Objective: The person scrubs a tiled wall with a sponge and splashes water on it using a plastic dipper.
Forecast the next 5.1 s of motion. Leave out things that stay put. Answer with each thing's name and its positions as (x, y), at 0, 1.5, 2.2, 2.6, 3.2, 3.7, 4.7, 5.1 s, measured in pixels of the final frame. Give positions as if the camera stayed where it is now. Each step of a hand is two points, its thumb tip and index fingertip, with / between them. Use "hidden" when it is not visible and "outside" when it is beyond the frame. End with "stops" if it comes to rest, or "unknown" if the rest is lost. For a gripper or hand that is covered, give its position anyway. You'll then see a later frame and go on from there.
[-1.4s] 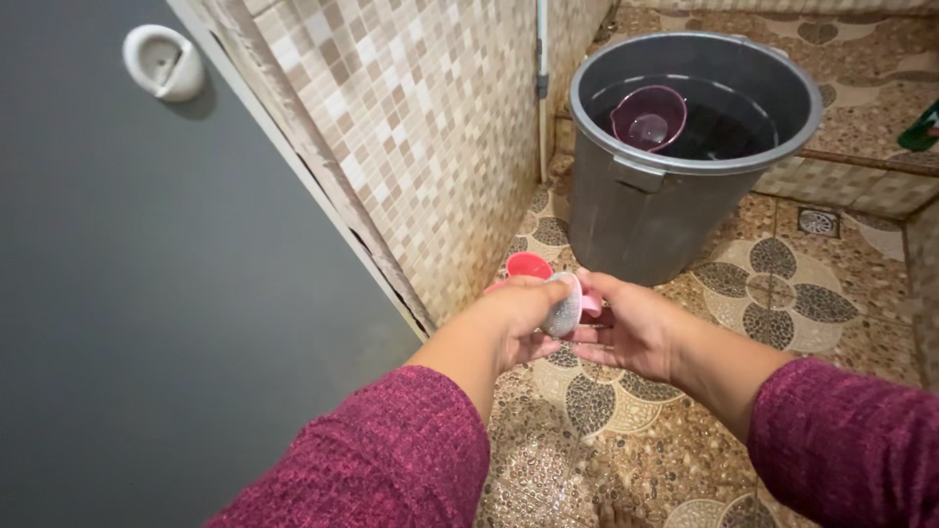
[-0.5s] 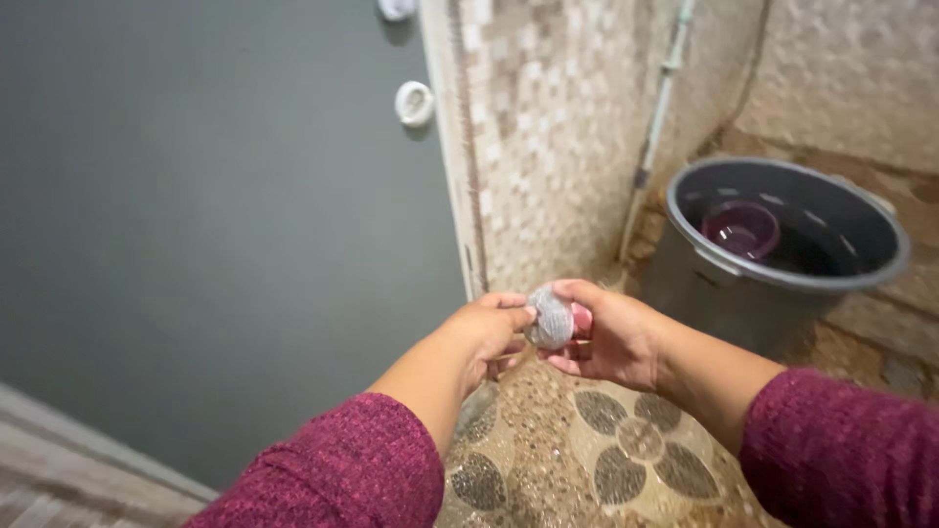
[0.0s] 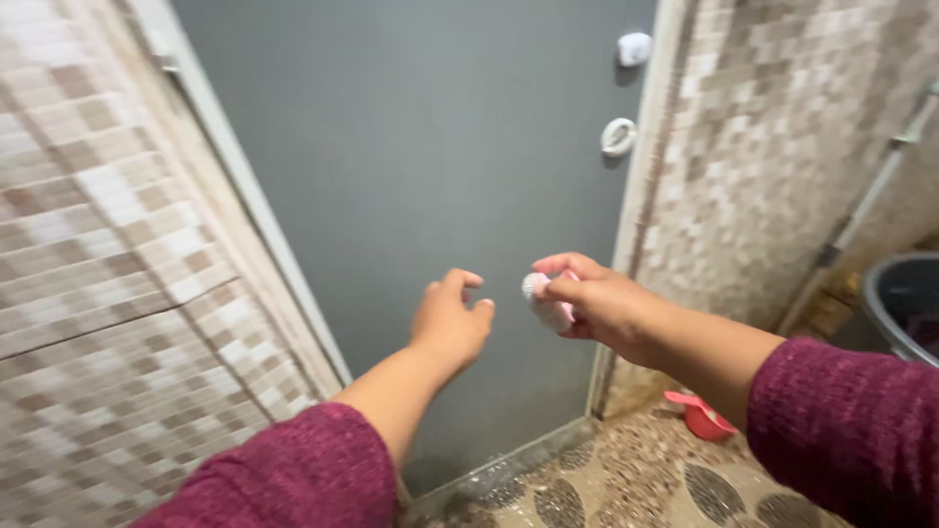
steel wool scrubber with pink handle: (550, 301) outside outside outside outside outside outside (40, 261)
left hand: (488, 304)/(475, 282) outside outside (2, 273)/outside outside (4, 282)/outside (2, 282)/outside (7, 282)/outside
right hand: (538, 286)/(535, 273) outside (47, 171)/outside outside (24, 198)/outside (47, 207)/outside outside (56, 275)/(13, 274)

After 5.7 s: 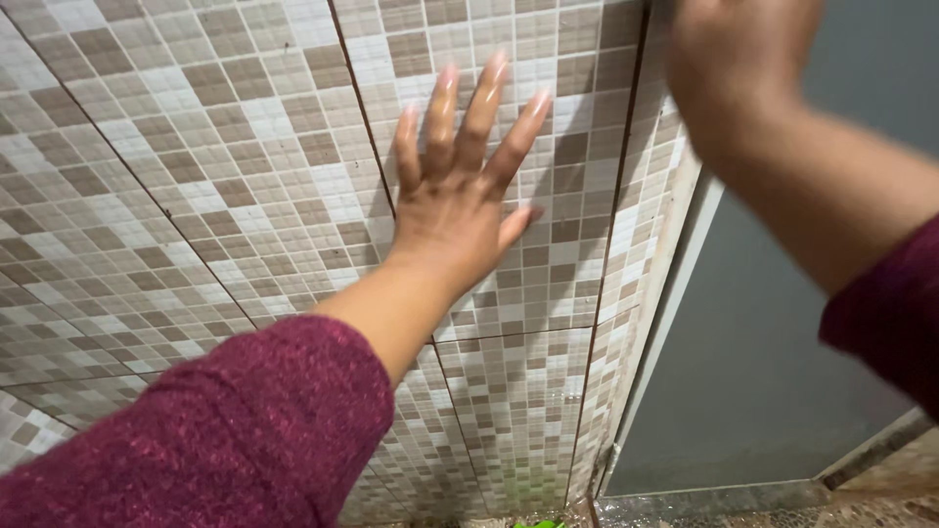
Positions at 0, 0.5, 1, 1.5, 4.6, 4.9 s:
steel wool scrubber with pink handle: (611, 242) (650, 211) (700, 20) (680, 55) hidden (556, 111)
left hand: (537, 219)/(536, 101) (573, 124)/(599, 16) (577, 131)/(610, 24) (571, 145)/(601, 45) (530, 154)/(533, 28) (519, 163)/(522, 41)
right hand: outside/(699, 13) (625, 201)/(675, 185) (681, 21)/(700, 23) (650, 49)/(706, 30) outside (539, 161)/(541, 112)

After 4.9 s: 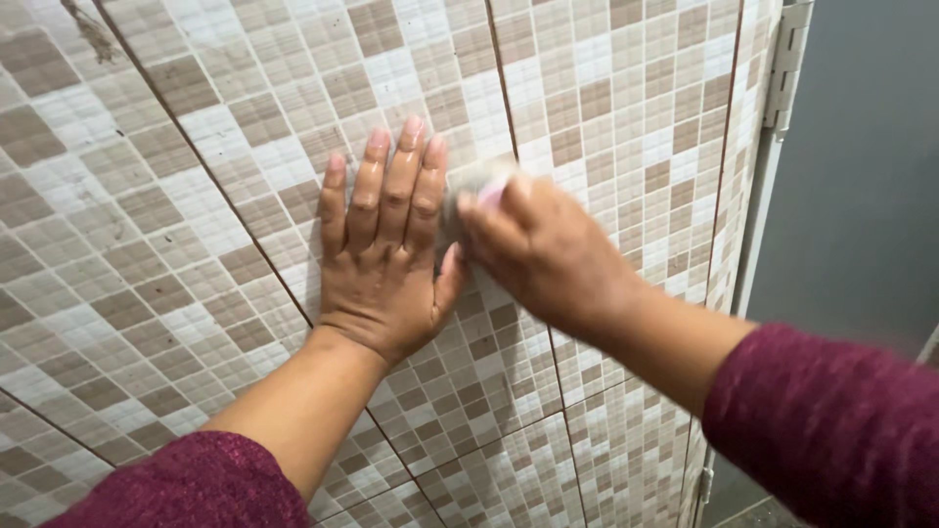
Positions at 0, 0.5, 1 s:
steel wool scrubber with pink handle: (481, 197) (544, 297) (405, 115)
left hand: (458, 247)/(434, 144) (425, 255)/(391, 158) (418, 254)/(368, 159)
right hand: (476, 243)/(467, 199) (550, 317)/(531, 313) (418, 158)/(402, 117)

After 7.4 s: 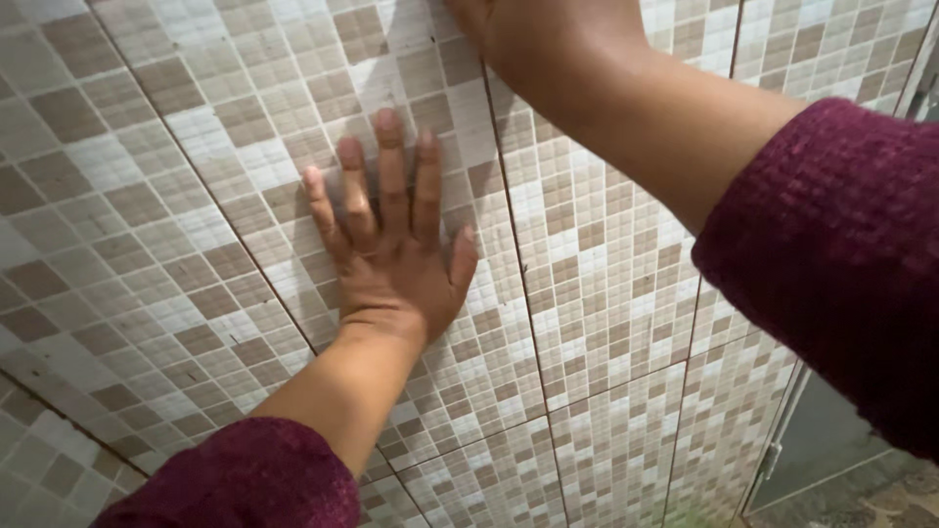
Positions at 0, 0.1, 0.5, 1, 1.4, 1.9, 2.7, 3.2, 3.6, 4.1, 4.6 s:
steel wool scrubber with pink handle: hidden hidden (559, 210) (540, 182) (525, 161) (553, 301) (644, 262) (670, 179) (605, 133) (775, 185) (592, 214)
left hand: (467, 227)/(423, 135) (468, 224)/(424, 133) (466, 221)/(425, 135) (473, 222)/(434, 133) (471, 227)/(431, 138) (478, 228)/(446, 140) (497, 241)/(449, 141) (494, 249)/(454, 142) (489, 245)/(442, 144) (479, 248)/(431, 142) (493, 247)/(459, 140)

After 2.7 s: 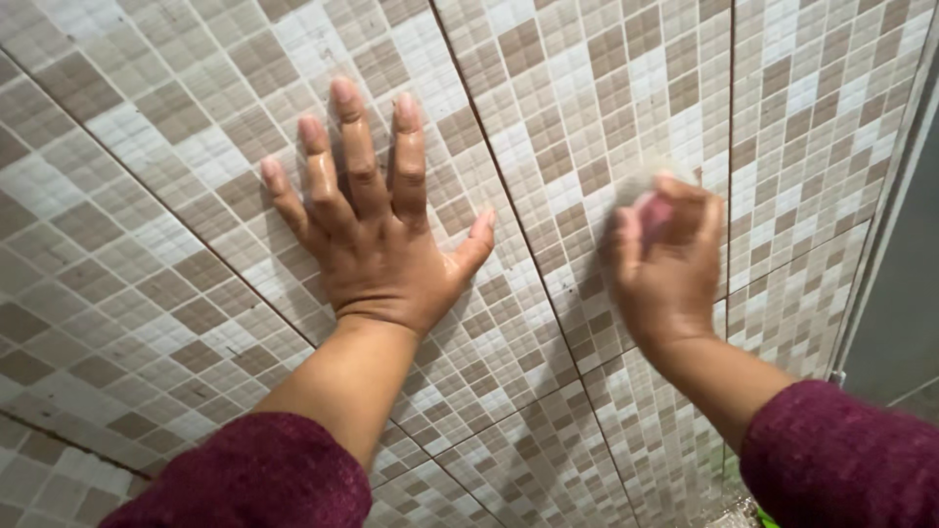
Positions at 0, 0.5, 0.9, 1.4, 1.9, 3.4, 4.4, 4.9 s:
steel wool scrubber with pink handle: (650, 210) (667, 111) (581, 67) (794, 100) (583, 166) (609, 364) (587, 256) (608, 395)
left hand: (482, 210)/(403, 106) (479, 220)/(410, 107) (473, 217)/(399, 112) (463, 222)/(387, 111) (478, 218)/(416, 104) (488, 211)/(430, 111) stops
right hand: (628, 214)/(662, 185) (658, 99)/(703, 77) (550, 34)/(562, 58) (787, 102)/(824, 95) (561, 163)/(586, 140) (600, 356)/(634, 348) (578, 235)/(618, 238) (623, 383)/(636, 394)

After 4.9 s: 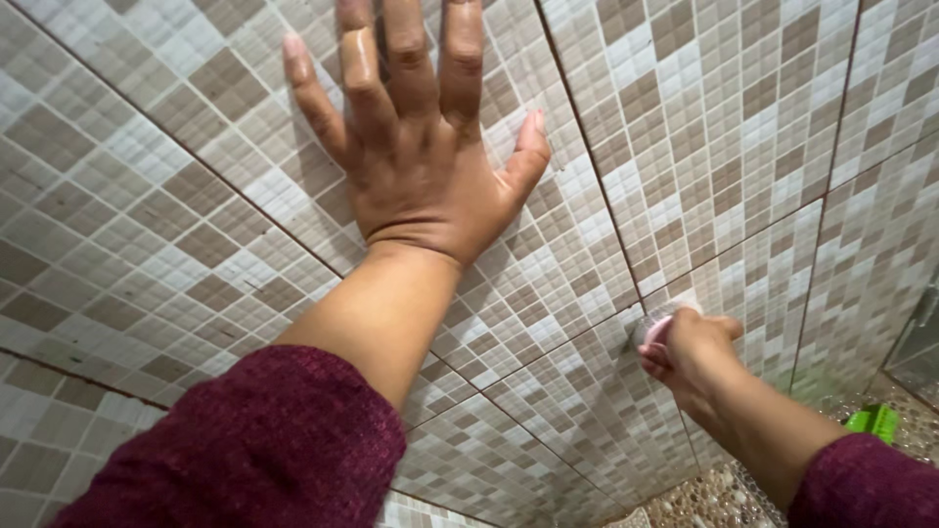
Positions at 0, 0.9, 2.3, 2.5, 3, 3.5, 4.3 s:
steel wool scrubber with pink handle: (663, 329) outside hidden outside outside (412, 92) (304, 130)
left hand: (528, 119)/outside (431, 184)/(378, 60) (390, 196)/(254, 102) (387, 201)/(255, 109) (386, 206)/(257, 111) (396, 214)/(267, 106) (389, 210)/(191, 143)
right hand: (681, 314)/(694, 326) outside unknown

